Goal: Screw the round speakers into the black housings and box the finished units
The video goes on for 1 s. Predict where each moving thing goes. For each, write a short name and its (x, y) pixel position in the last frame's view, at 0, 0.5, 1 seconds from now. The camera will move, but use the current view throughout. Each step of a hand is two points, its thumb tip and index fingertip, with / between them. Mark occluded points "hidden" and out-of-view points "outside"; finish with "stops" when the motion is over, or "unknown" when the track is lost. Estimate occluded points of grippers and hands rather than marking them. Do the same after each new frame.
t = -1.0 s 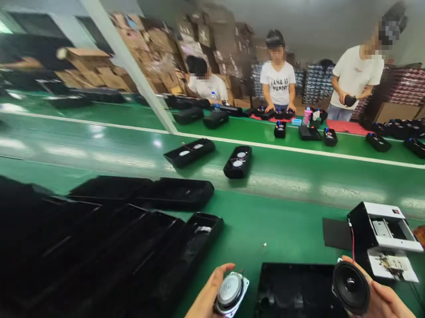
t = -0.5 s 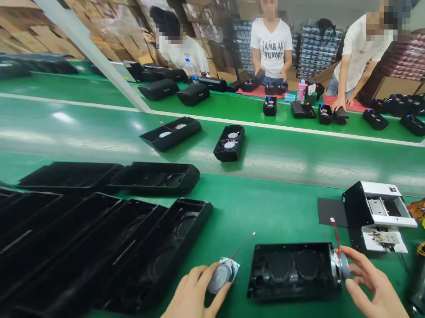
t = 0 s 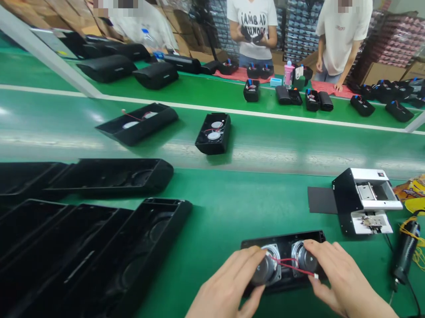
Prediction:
round speaker with metal frame: (267, 266) (273, 259) (273, 256)
round speaker with metal frame: (304, 258) (300, 254) (298, 252)
left hand: (252, 278)/(267, 257) (257, 269)/(276, 258) (265, 264)/(275, 256)
right hand: (319, 272)/(303, 247) (301, 266)/(295, 248) (298, 261)/(293, 247)

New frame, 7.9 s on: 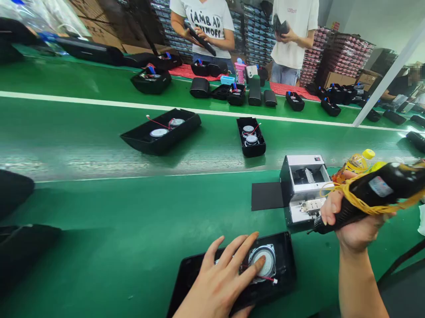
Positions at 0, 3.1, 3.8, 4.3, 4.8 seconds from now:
black speaker housing: (236, 276) hidden hidden hidden (251, 274)
black electric screwdriver with yellow cord: (369, 196) (367, 201) (365, 197) (362, 207) (356, 224)
right hand: (402, 212)/(344, 176) (378, 207)/(347, 188) (377, 201)/(346, 183) (384, 216)/(348, 190) (419, 242)/(359, 194)

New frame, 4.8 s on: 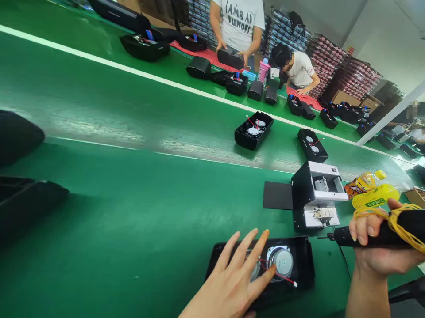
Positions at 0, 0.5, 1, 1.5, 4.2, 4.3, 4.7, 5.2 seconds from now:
black electric screwdriver with yellow cord: (385, 231) (328, 229) (315, 225) (314, 226) (389, 203) (390, 203) (401, 219) (317, 203)
left hand: (267, 313)/(278, 268) (258, 307)/(281, 267) (258, 312)/(280, 266) (258, 310)/(280, 267) unknown
right hand: outside/(389, 206) (335, 235)/(305, 216) (325, 237)/(295, 214) (338, 240)/(297, 214) (417, 216)/(370, 191) (417, 217)/(370, 192) outside/(379, 200) (333, 214)/(289, 195)

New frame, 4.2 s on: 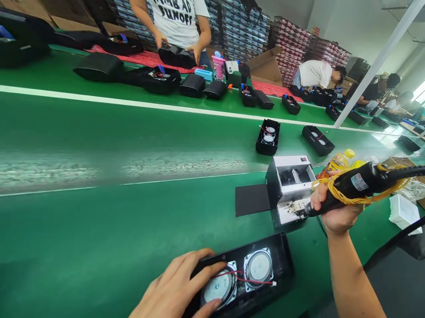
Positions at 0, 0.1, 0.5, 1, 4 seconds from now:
black speaker housing: hidden hidden (238, 282) (239, 294) hidden
black electric screwdriver with yellow cord: (347, 188) (348, 188) (356, 204) (258, 213) (312, 232)
right hand: (371, 198)/(330, 179) (371, 199)/(330, 180) (386, 213)/(335, 188) (272, 225)/(229, 210) (369, 232)/(317, 199)

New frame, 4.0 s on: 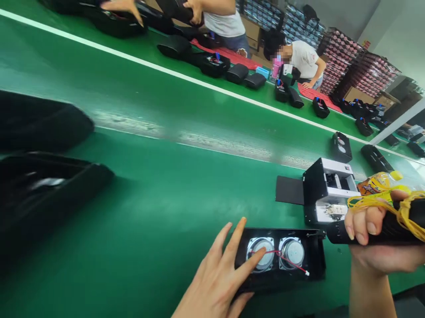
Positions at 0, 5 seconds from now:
black electric screwdriver with yellow cord: (382, 225) (419, 205)
right hand: outside/(393, 199) outside/(377, 188)

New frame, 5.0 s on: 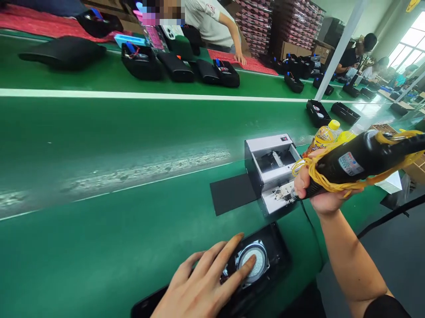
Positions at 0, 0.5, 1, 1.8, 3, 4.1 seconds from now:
black speaker housing: hidden (221, 291) (228, 288) (230, 289) (220, 294) (236, 286)
black electric screwdriver with yellow cord: (349, 165) (350, 203) (301, 300) (298, 290) (345, 174) hidden
right hand: (368, 194)/(307, 160) outside/(343, 173) (330, 279)/(305, 274) (319, 276)/(294, 276) (401, 185)/(335, 158) unknown

